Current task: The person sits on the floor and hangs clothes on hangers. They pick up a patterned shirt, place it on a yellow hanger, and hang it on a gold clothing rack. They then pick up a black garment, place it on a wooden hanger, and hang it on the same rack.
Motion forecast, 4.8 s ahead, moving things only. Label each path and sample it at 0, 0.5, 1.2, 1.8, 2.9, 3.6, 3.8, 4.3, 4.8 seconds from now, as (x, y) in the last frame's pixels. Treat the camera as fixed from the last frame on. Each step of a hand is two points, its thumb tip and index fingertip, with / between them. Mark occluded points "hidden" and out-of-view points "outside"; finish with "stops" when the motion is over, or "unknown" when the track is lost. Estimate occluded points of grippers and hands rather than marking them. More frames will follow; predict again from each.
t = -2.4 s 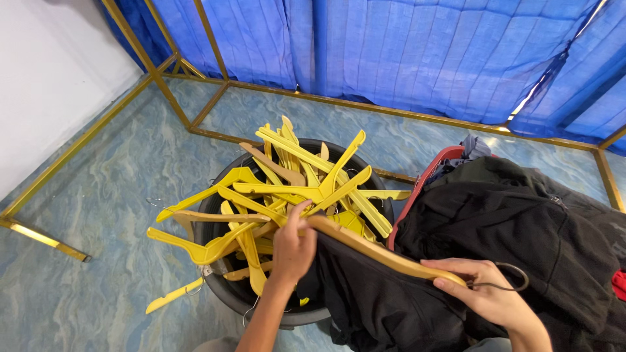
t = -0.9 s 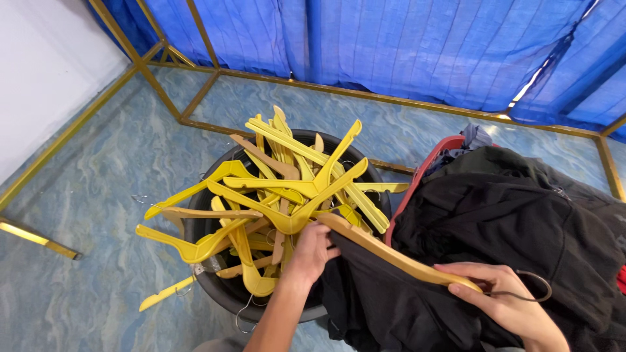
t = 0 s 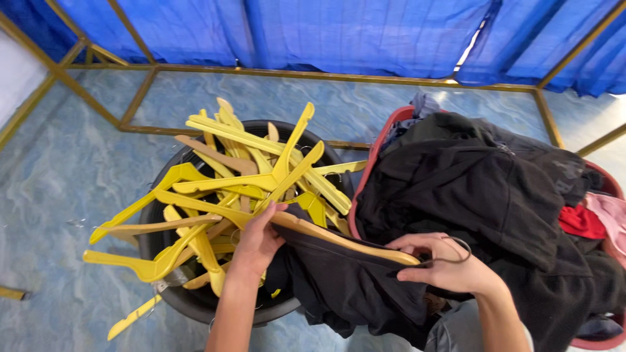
wooden hanger with metal hook: (377, 252) (350, 248) (400, 241) (346, 239) (391, 220) (387, 221) (371, 231) (365, 223) (370, 228)
black T-shirt: (352, 291) (356, 294) (359, 281) (344, 292) (347, 271) (353, 276) (341, 282) (342, 281) (351, 286)
left hand: (272, 206)/(284, 207) (318, 229)/(319, 225) (341, 253)/(339, 255) (312, 242)/(301, 233) (261, 222)/(254, 206) (301, 226)/(293, 212) (290, 217)/(289, 209) (303, 226)/(304, 216) (317, 234)/(307, 215)
right hand: (399, 278)/(388, 247) (389, 265)/(387, 251) (378, 245)/(378, 240) (392, 264)/(399, 251) (399, 231)/(409, 222) (394, 227)/(405, 219) (374, 240)/(389, 229) (373, 232)/(386, 221) (378, 235)/(398, 212)

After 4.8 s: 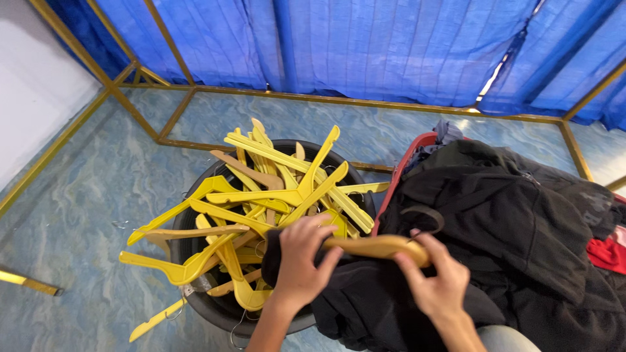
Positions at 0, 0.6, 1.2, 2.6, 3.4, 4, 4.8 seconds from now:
wooden hanger with metal hook: (391, 247) (339, 224) (350, 230) hidden hidden hidden hidden
black T-shirt: (372, 303) (357, 295) (348, 292) hidden hidden hidden hidden
left hand: (341, 249)/(331, 230) (316, 237)/(303, 220) (332, 247)/(320, 226) unknown
right hand: (399, 255)/(419, 234) (418, 282)/(430, 273) (377, 279)/(396, 248) unknown

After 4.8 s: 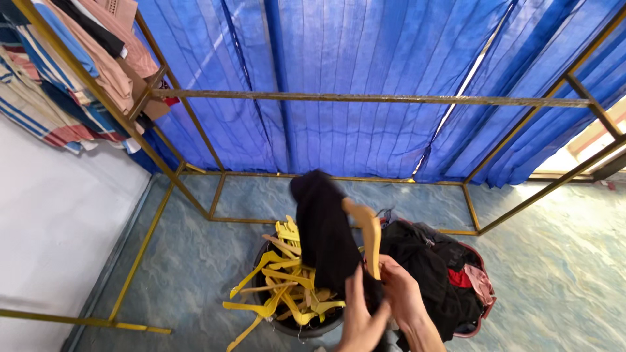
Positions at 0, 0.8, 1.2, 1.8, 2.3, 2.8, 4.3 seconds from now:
wooden hanger with metal hook: (368, 225) (387, 247) (388, 251) (370, 264) (370, 263) (331, 261) (67, 176)
black T-shirt: (333, 240) (373, 300) (371, 296) (352, 296) (351, 305) (317, 300) (66, 219)
left hand: (388, 299)/(360, 263) (353, 272)/(336, 255) (350, 261)/(333, 242) (381, 230)/(385, 229) (367, 247)/(365, 223) (294, 269)/(285, 251) (32, 189)/(13, 178)
right hand: (388, 264)/(370, 260) (385, 262)/(403, 254) (385, 265)/(403, 257) (366, 273)/(378, 256) (359, 271)/(377, 258) (333, 271)/(349, 262) (109, 192)/(122, 180)

